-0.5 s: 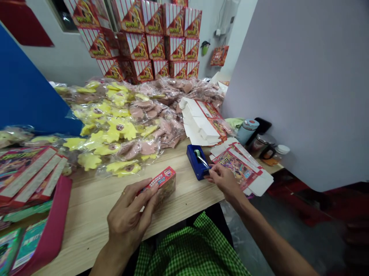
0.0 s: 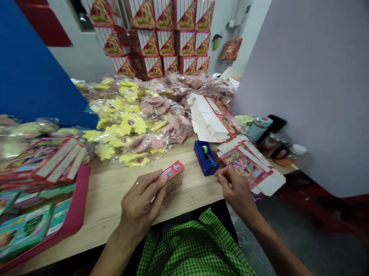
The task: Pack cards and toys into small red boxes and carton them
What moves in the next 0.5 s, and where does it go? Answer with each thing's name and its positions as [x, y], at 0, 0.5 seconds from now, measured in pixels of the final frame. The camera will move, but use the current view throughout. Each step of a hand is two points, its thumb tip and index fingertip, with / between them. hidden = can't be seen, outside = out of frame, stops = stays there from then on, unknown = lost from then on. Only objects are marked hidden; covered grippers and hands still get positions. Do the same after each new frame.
small red printed box: [172, 178] [164, 180]
left hand: [162, 185]/[167, 180] [160, 186]/[160, 177]
right hand: [218, 176]/[219, 181] [165, 180]/[165, 159]

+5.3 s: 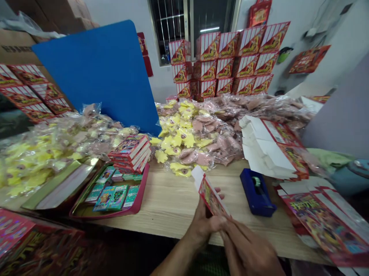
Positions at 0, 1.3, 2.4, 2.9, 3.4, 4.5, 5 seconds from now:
small red printed box: [212, 199] [212, 209] [211, 242] [212, 242] [201, 258] [205, 196] [206, 196]
left hand: [221, 224]/[217, 189] [207, 211]/[210, 197] [191, 223]/[198, 222] [197, 227]/[203, 217] [195, 238]/[201, 233] [199, 195]/[205, 192] [200, 199]/[204, 195]

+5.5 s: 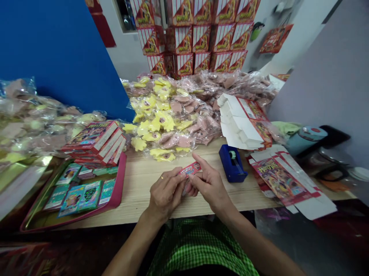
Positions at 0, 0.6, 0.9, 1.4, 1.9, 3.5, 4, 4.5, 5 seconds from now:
small red printed box: [190, 176] [195, 171] [172, 181] [164, 193] stops
left hand: [182, 180]/[186, 176] [193, 172]/[190, 175] [154, 164]/[157, 164] [140, 171]/[144, 172] [144, 145]/[147, 136] [75, 194]/[84, 186] [71, 253]/[85, 236] [60, 260]/[77, 246] [63, 249]/[72, 236]
right hand: [187, 175]/[190, 155] [185, 176]/[197, 155] [193, 165]/[195, 149] [175, 145]/[164, 141] [201, 100]/[192, 93] unknown

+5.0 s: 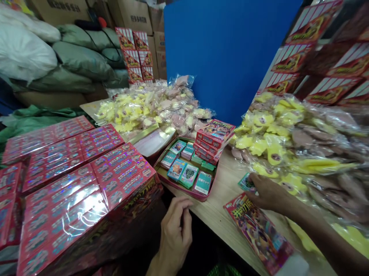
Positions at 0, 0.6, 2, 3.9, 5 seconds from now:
green picture card: [247, 182] [241, 188] [253, 187] [230, 181] [238, 184]
left hand: [184, 211]/[194, 208] [198, 212]/[209, 211] [194, 186]/[196, 178] [222, 182]/[226, 184] [228, 183]/[229, 182]
right hand: [247, 192]/[247, 187] [242, 188]/[235, 181] [199, 182]/[201, 170] [268, 206]/[255, 197] [316, 210]/[304, 213]

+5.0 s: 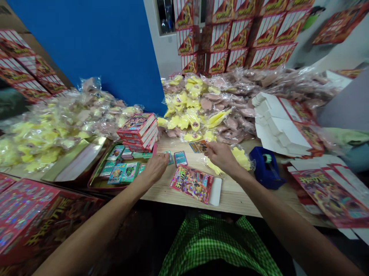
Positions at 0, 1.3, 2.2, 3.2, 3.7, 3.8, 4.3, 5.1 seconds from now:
small red printed box: [193, 184] [200, 186] [189, 174] [195, 201] [196, 205] [196, 206] [207, 198] [196, 170]
orange and blue picture card: [198, 146] [214, 156] hidden hidden hidden hidden hidden hidden
yellow toy in clear bag: [214, 166] [214, 166] [216, 164] [219, 178] [219, 191] [222, 184] [223, 186] [218, 182]
left hand: [162, 161]/[166, 160] [206, 190]/[201, 159] [209, 187]/[179, 154] [209, 209]/[203, 164] [210, 217]/[217, 184] [210, 219]/[218, 180] [217, 210]/[221, 171] [220, 177]/[188, 155]
right hand: [209, 149]/[206, 155] [225, 157]/[224, 162] [238, 165]/[228, 159] [238, 179]/[224, 168] [238, 196]/[221, 187] [241, 190]/[221, 184] [249, 188]/[228, 186] [281, 180]/[269, 167]

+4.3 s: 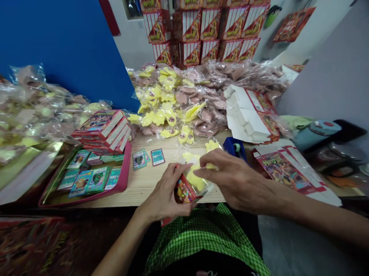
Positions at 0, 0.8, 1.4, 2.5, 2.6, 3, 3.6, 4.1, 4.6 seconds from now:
small red printed box: [184, 193] [174, 167] [187, 176] [188, 170] [187, 170] [185, 172] [208, 170] [206, 170] [204, 169]
yellow toy in clear bag: [196, 180] [193, 176] [192, 173] hidden hidden hidden hidden hidden hidden
left hand: [191, 204]/[193, 166] [193, 172]/[157, 153] [180, 179]/[168, 173] [176, 170]/[180, 165] [175, 171]/[181, 167] [180, 183]/[185, 171] [200, 172]/[205, 165] [200, 173]/[205, 167] [200, 175]/[204, 169]
right hand: [216, 180]/[196, 181] [244, 167]/[234, 156] [210, 181]/[203, 169] [201, 169]/[198, 173] [200, 168]/[197, 172] [207, 174]/[201, 178] [247, 162]/[245, 165] [247, 169]/[252, 176] [205, 173]/[205, 149]

